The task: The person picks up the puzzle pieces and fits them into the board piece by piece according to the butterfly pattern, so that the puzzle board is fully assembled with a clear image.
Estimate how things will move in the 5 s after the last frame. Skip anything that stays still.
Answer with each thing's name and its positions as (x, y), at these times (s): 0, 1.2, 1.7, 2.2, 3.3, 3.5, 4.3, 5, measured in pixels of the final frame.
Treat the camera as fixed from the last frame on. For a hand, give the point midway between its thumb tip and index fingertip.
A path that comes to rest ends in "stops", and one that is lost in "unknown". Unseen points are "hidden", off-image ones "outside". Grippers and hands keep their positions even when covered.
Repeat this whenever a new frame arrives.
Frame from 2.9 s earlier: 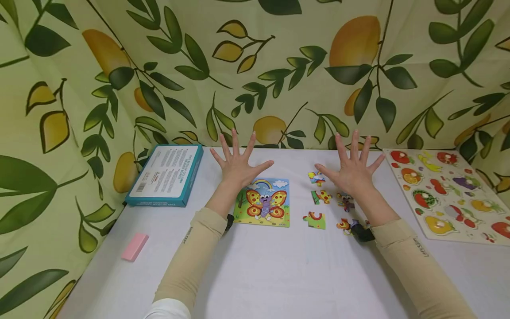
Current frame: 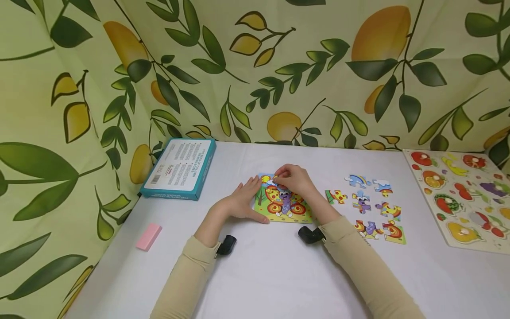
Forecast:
rainbow puzzle piece: (357, 181) (357, 181) (357, 181) (357, 181) (357, 181) (357, 180) (357, 178) (301, 178)
right hand: (278, 178) (274, 184) (274, 183) (276, 181) (303, 171) (337, 170) (368, 180) (312, 172)

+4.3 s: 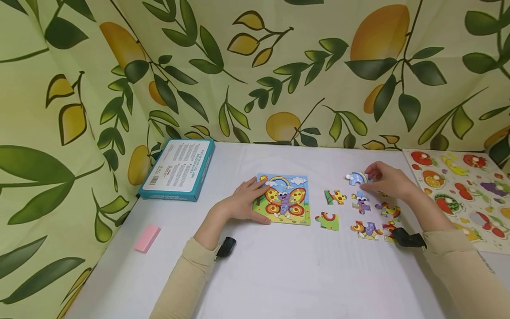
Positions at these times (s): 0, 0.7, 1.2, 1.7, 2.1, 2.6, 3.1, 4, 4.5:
rainbow puzzle piece: (356, 178) (300, 179) (280, 184) (278, 185) (279, 185) (279, 185) (279, 185) (280, 181) (281, 180)
right hand: (367, 180) (311, 172) (293, 177) (290, 179) (291, 180) stops

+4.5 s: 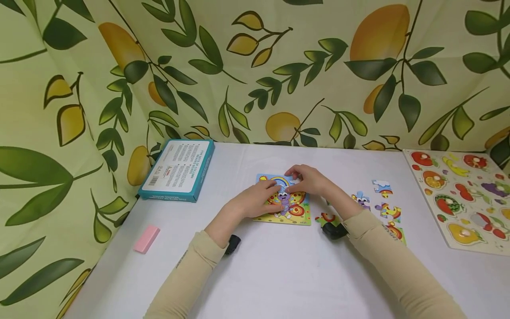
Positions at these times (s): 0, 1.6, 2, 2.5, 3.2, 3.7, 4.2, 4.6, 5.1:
cloud corner puzzle piece: (382, 188) (360, 178) (300, 179) (296, 183) stops
right hand: (289, 184) (361, 171) (311, 174) (304, 179) stops

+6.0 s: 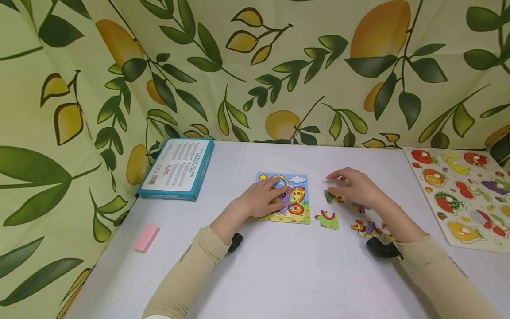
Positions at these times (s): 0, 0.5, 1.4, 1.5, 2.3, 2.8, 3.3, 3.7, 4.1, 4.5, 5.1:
puzzle piece with green leaves and yellow wing: (335, 196) (337, 194) (266, 194) stops
left hand: (291, 198) (287, 198) (262, 204) (262, 204) unknown
right hand: (331, 186) (345, 197) (278, 191) (277, 191) (274, 191) (275, 190) (274, 191) (274, 191) (275, 191) (276, 193) (343, 185)

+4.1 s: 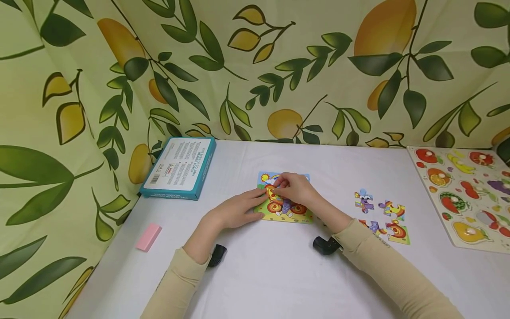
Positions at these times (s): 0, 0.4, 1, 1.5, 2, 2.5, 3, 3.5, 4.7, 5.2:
purple butterfly face puzzle piece: (364, 201) (364, 201) (364, 201) (366, 199) (355, 195) (291, 195) (285, 195) stops
right hand: (277, 191) (278, 192) (346, 185) (370, 203) (362, 190) (304, 189) (290, 191) (290, 192) (288, 187) (289, 187)

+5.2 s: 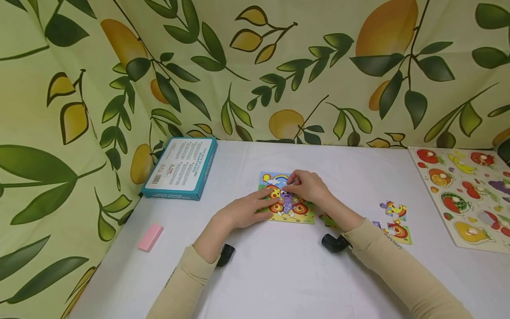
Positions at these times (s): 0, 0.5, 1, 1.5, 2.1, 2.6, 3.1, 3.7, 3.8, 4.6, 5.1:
yellow wing puzzle piece with purple tab: (394, 209) (394, 209) (394, 209) (395, 209) (395, 209) (370, 196) (302, 193) stops
left hand: (278, 209) (279, 210) (287, 206) stops
right hand: (290, 187) (290, 187) (292, 190) (349, 188) (408, 212) (383, 195) (317, 191) (309, 192) stops

